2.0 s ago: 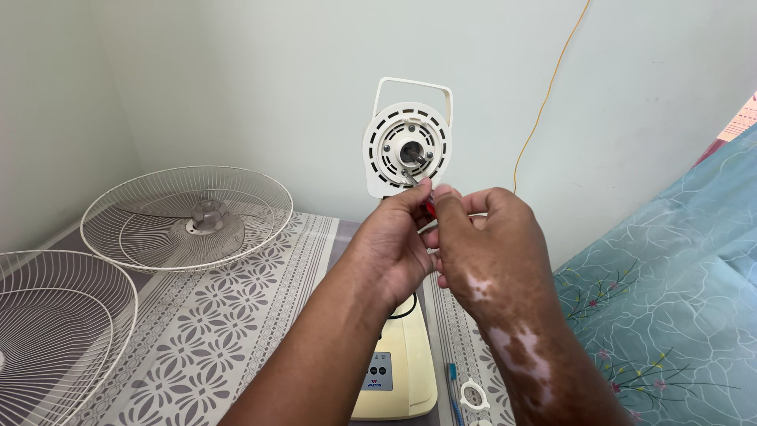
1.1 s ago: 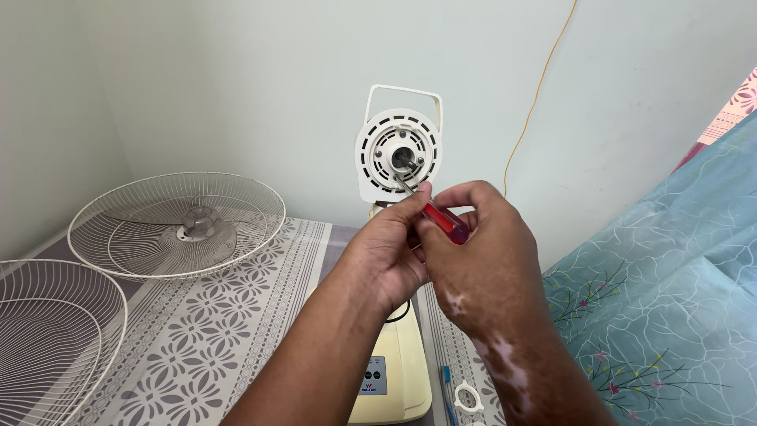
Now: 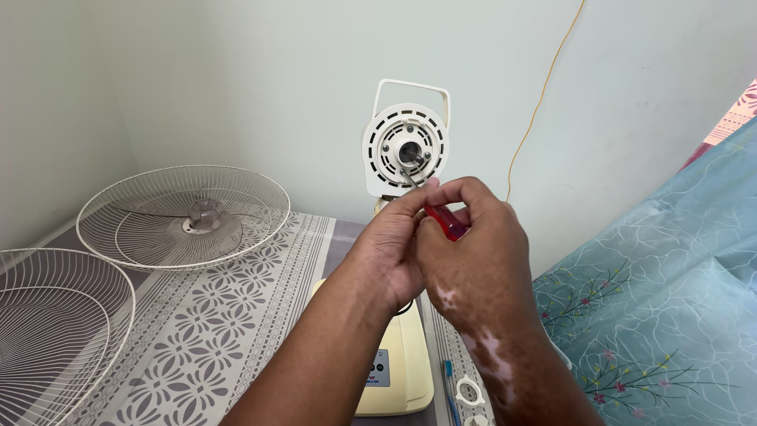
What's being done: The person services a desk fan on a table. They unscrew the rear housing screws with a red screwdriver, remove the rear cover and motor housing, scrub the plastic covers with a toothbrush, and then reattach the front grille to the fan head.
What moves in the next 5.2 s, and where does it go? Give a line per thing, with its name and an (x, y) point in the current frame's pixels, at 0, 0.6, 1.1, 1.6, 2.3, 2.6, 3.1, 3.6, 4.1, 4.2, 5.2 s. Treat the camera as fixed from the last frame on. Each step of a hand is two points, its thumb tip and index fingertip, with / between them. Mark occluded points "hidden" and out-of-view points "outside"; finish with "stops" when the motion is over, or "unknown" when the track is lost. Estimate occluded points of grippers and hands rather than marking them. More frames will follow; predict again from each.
red-handled screwdriver: (431, 207) (434, 203) (435, 202) (430, 201) (423, 209) (427, 201) (440, 202) (441, 208) (432, 206) (432, 209) (452, 202)
left hand: (430, 178)/(451, 194) (425, 181)/(448, 202) (425, 182)/(457, 211) (425, 181)/(446, 205) (418, 189)/(428, 209) (428, 180)/(434, 191) (432, 184)/(441, 203) (442, 184)/(443, 206) (431, 185)/(440, 215) (437, 182)/(441, 217) (439, 187)/(441, 200)
right hand: (425, 214)/(437, 199) (432, 218)/(444, 200) (433, 216)/(444, 199) (442, 202)/(437, 214) (425, 201)/(440, 229) (435, 187)/(441, 234) (440, 218)/(449, 214) (446, 224)/(453, 218) (458, 188)/(441, 252) (448, 192)/(440, 242) (453, 204)/(481, 211)

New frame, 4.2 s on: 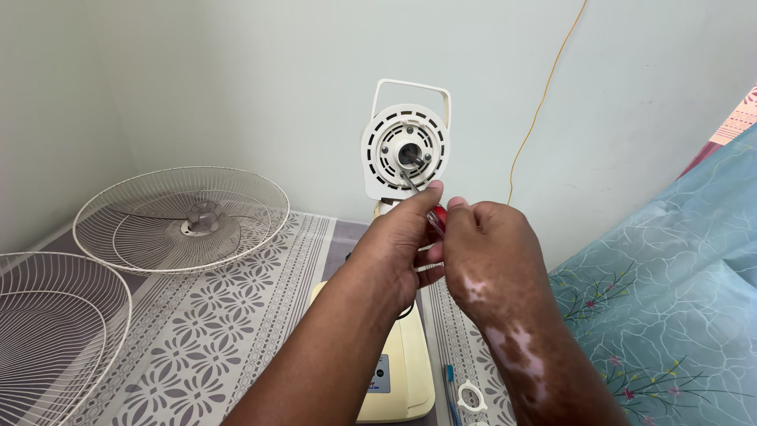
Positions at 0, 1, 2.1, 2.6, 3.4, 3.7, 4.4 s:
red-handled screwdriver: (433, 212) (454, 204) (442, 209) (447, 204) (423, 191) (414, 196) (412, 199)
left hand: (438, 183)/(442, 220) (440, 189)/(442, 202) (442, 184)/(451, 209) (438, 180)/(449, 211) (420, 166)/(425, 193) (412, 167)/(410, 195) (413, 171)/(413, 195)
right hand: (449, 194)/(441, 245) (454, 206)/(483, 213) (438, 222)/(453, 206) (445, 214)/(459, 200) (415, 203)/(431, 209) (407, 202)/(420, 210) (403, 210)/(421, 213)

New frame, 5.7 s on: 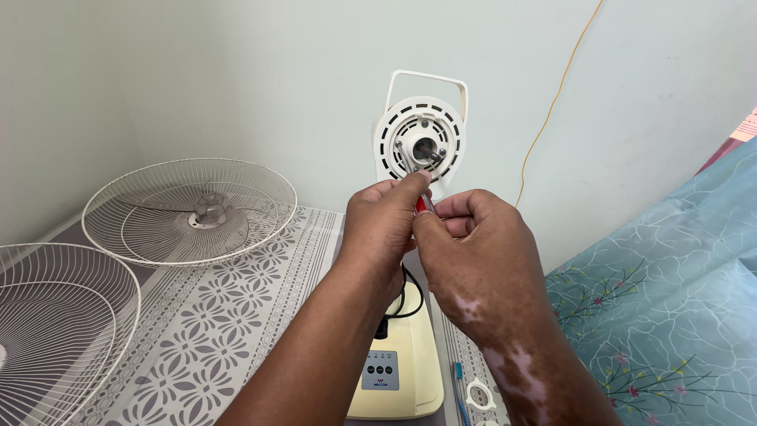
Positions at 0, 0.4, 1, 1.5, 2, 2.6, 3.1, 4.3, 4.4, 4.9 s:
red-handled screwdriver: (423, 200) (427, 191) (430, 183) (425, 185) (443, 174) (425, 176) (424, 173) (433, 177) (435, 177) (436, 170)
left hand: (425, 175)/(426, 197) (413, 158)/(437, 176) (419, 154)/(442, 169) (413, 163)/(440, 169) (429, 147)/(445, 182) (413, 163)/(433, 175) (419, 153)/(439, 173) (423, 159)/(436, 176) (432, 159)/(439, 179) (420, 150)/(438, 171)
right hand: (413, 210)/(432, 225) (459, 186)/(424, 225) (434, 170)/(429, 207) (427, 168)/(429, 226) (439, 182)/(457, 211) (434, 169)/(438, 204) (438, 157)/(447, 209) (421, 199)/(453, 174) (437, 183)/(476, 197) (426, 186)/(450, 165)

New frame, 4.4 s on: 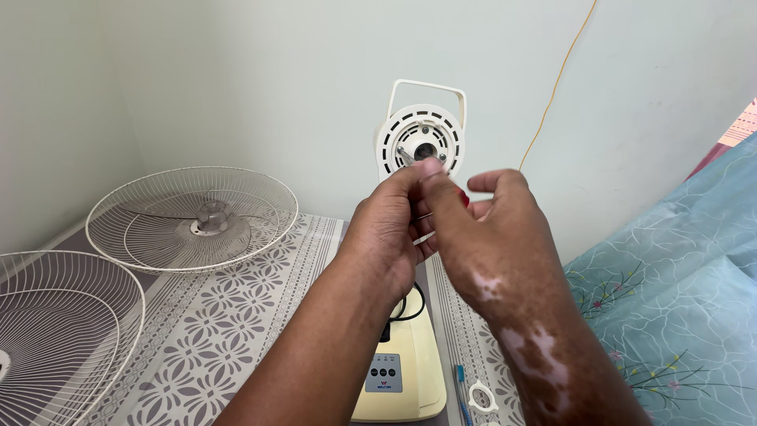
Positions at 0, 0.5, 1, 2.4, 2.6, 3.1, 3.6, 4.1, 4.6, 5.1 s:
right hand: (438, 186)/(475, 199) (427, 188)/(450, 169) (433, 189)/(443, 175) (435, 180)/(469, 189) (456, 171)/(450, 204) (446, 185)/(471, 202) (428, 202)/(446, 179) (438, 205)/(447, 183) (449, 182)/(449, 202) (451, 179)/(453, 212)

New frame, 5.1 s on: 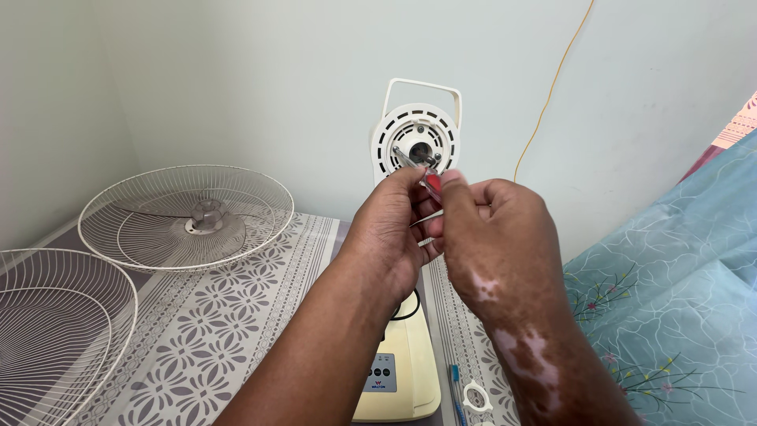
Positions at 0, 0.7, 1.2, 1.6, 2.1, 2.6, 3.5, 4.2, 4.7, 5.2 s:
red-handled screwdriver: (432, 183) (434, 178) (429, 184) (432, 181) (437, 180) (437, 181) (424, 183) (426, 193) (428, 208) (422, 197)
left hand: (424, 165)/(436, 184) (417, 161)/(438, 182) (422, 169)/(441, 181) (424, 160)/(433, 178) (424, 160)/(429, 179) (423, 161)/(430, 180) (422, 165)/(429, 177) (418, 168)/(426, 181) (404, 159)/(416, 170) (389, 159)/(396, 163)
right hand: (446, 179)/(448, 211) (440, 188)/(451, 183) (446, 183)/(437, 208) (450, 178)/(464, 205) (435, 194)/(459, 179) (443, 188)/(455, 191) (438, 171)/(460, 194) (429, 189)/(424, 227) (426, 192)/(424, 225) (428, 217)/(436, 233)

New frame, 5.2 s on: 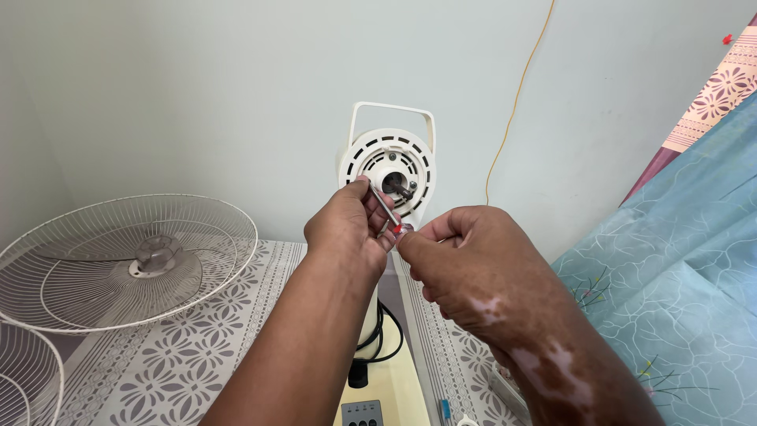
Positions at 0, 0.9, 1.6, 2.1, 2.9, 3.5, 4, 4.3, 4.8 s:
red-handled screwdriver: (400, 228) (399, 224) (402, 230) (393, 246) (289, 411) outside outside (308, 373) (406, 264)
small metal screw: (365, 179) (365, 179) (363, 184) (350, 196) hidden hidden hidden hidden hidden
left hand: (359, 183)/(368, 187) (360, 178)/(369, 190) (361, 174)/(362, 183) (356, 183)/(359, 191) (264, 355)/(264, 365) outside outside (280, 343)/(296, 335) (370, 232)/(376, 233)
right hand: (408, 251)/(417, 267) (410, 233)/(414, 258) (411, 246)/(423, 259) (399, 261)/(410, 279) (290, 419)/outside outside outside (306, 369)/(317, 410) (415, 267)/(413, 300)

